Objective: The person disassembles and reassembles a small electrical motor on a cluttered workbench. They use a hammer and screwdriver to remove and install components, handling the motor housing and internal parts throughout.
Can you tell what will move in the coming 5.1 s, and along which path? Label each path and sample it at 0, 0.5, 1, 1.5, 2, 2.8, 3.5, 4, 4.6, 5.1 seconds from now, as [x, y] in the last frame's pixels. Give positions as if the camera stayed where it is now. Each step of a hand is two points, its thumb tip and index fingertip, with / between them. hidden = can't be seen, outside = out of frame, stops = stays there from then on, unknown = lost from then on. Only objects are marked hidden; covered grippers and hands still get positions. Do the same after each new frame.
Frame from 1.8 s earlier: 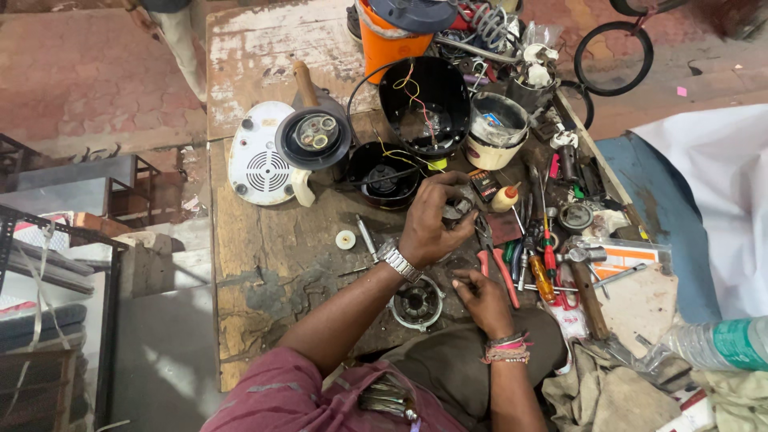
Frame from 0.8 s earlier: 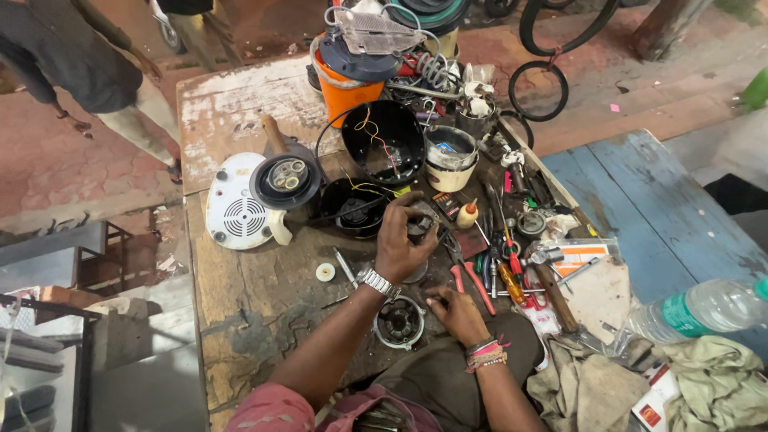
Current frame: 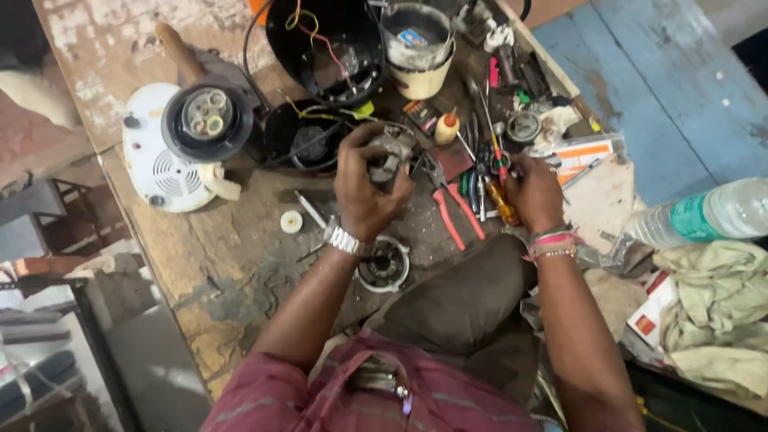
wooden-handled hammer: [556, 208] [557, 187] [567, 235] [497, 174] [482, 171] [477, 164] [463, 175] [471, 172] [475, 169] [473, 160]
small metal motor part: [391, 163] [414, 178] [434, 191] [419, 177] stops
left hand: [404, 169]/[382, 151] [419, 176]/[397, 157] [448, 193]/[427, 171] [430, 183]/[409, 168] [430, 188]/[421, 160] [428, 187]/[417, 160] [429, 189]/[415, 164] [427, 191]/[415, 165] [427, 195]/[414, 161] [428, 190]/[415, 174]
right hand: [507, 176]/[512, 160] [549, 204]/[566, 181] [558, 238]/[589, 218] [485, 200]/[507, 193] [478, 197]/[499, 198] [468, 197]/[484, 184] [465, 203]/[482, 193] [469, 201]/[481, 186] [474, 198]/[489, 182] [470, 193]/[484, 175]

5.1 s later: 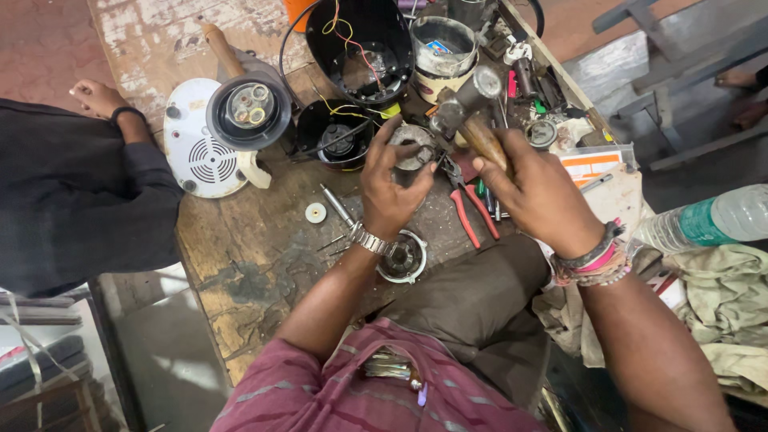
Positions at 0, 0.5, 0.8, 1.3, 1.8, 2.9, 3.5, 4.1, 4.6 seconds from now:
wooden-handled hammer: [479, 132] [461, 150] [526, 148] [503, 150] [458, 153] [480, 142] [488, 148] [479, 139] [458, 149]
right hand: [476, 168]/[490, 148] [467, 180]/[476, 168] [516, 176]/[519, 171] [497, 180]/[510, 161] [462, 178]/[471, 147] [478, 170]/[492, 140] [487, 177]/[499, 149] [475, 168]/[486, 136] [465, 177]/[471, 142]

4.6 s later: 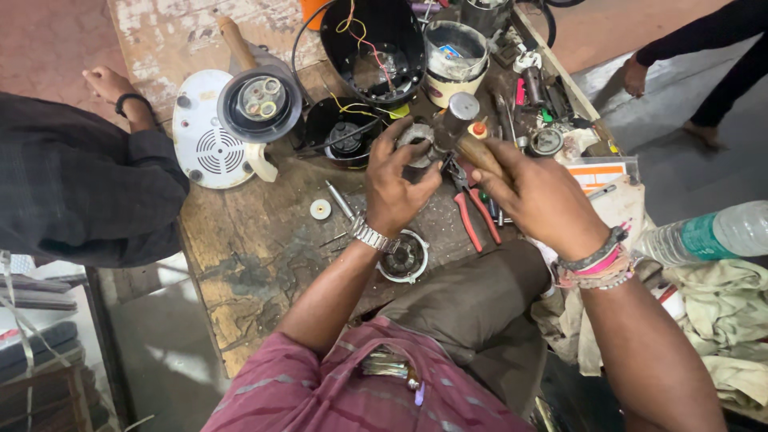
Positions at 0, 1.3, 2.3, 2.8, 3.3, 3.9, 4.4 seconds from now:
wooden-handled hammer: [473, 148] [514, 224] [516, 224] [514, 219] stops
left hand: [437, 167]/[427, 146] [441, 179]/[426, 148] [230, 47]/outside [387, 45]/[457, 36] [133, 94]/[50, 110] [363, 140]/[324, 107] [448, 165]/[405, 138]
right hand: [478, 175]/[485, 141] [498, 233]/[502, 231] [500, 233]/[504, 231] [499, 230]/[503, 225] [494, 234]/[498, 233] stops

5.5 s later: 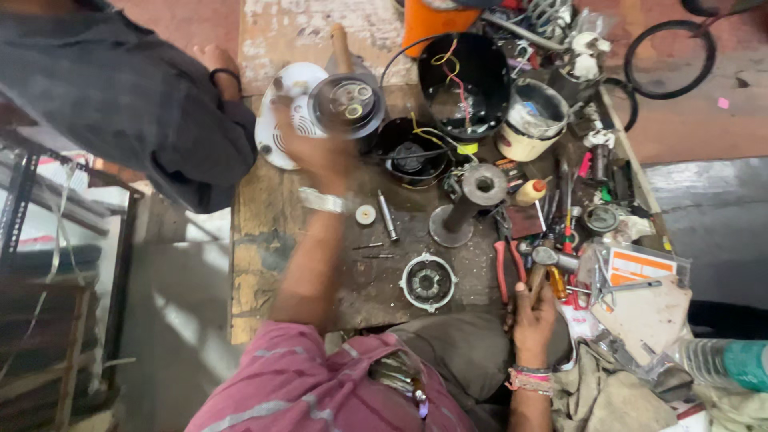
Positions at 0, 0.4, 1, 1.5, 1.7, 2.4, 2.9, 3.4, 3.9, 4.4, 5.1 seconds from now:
wooden-handled hammer: [539, 280] [538, 280] [538, 284] [570, 229] [566, 204] [562, 191] [541, 200] [549, 203] [586, 289] [585, 294] [583, 302]
left hand: [331, 90]/[295, 80] [494, 204]/[486, 178] [506, 212]/[494, 170] [499, 207]/[493, 185] [499, 207]/[494, 183] [499, 209]/[496, 185] [501, 210]/[498, 185] [502, 211]/[500, 185] [468, 169]/[462, 144] [470, 157]/[468, 129] [472, 184]/[468, 157]
right hand: [519, 287]/[524, 284] [520, 286]/[525, 284] [519, 287]/[527, 281] [555, 255]/[575, 234] [554, 231]/[576, 207] [549, 222]/[569, 191] [533, 229]/[552, 193] [542, 232]/[559, 199] [571, 301]/[572, 300] [567, 282]/[579, 273] [504, 276]/[506, 270]

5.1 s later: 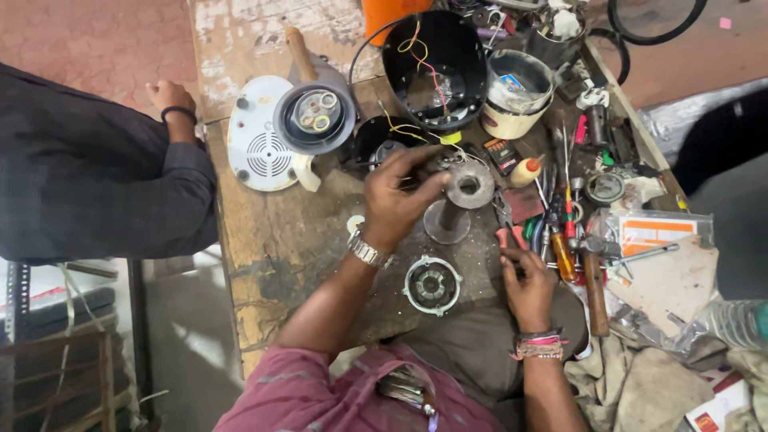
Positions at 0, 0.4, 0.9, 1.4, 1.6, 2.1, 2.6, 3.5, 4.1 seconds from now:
spool-shaped metal stand: [461, 199] [461, 199] [461, 199] [461, 199] [461, 199] [461, 199] [461, 199] [448, 199] [391, 180]
round motor end cap: [432, 286] [432, 286] [432, 286] [432, 286] [432, 286] [432, 287] [444, 270] [450, 253] [450, 253]
left hand: [444, 176]/[435, 146] [386, 220]/[377, 205] [425, 220]/[422, 204] [427, 218]/[430, 198] [425, 223]/[430, 191] [420, 267]/[412, 254] [429, 257]/[425, 245] [477, 198]/[475, 173] [423, 178]/[417, 156]

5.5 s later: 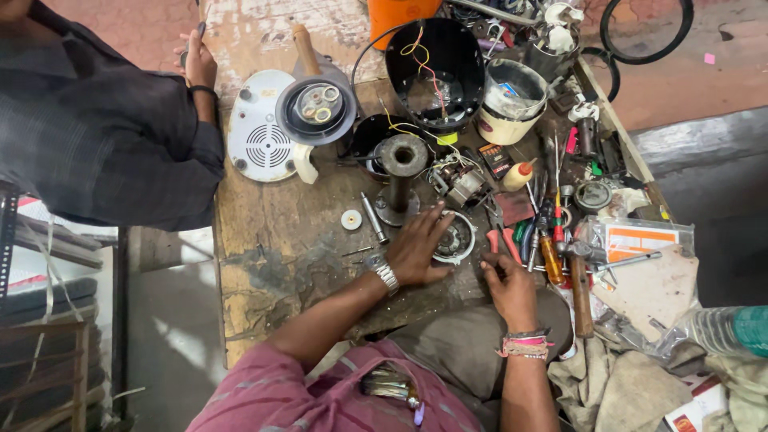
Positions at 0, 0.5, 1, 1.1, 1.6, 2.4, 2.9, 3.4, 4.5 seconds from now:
left hand: [449, 271]/[451, 211] [422, 166]/[377, 111] [435, 195]/[405, 130] [447, 201]/[421, 132] [464, 186]/[431, 118] [452, 152]/[460, 96] [446, 144]/[451, 131] [449, 140]/[453, 126] [461, 133]/[449, 133]

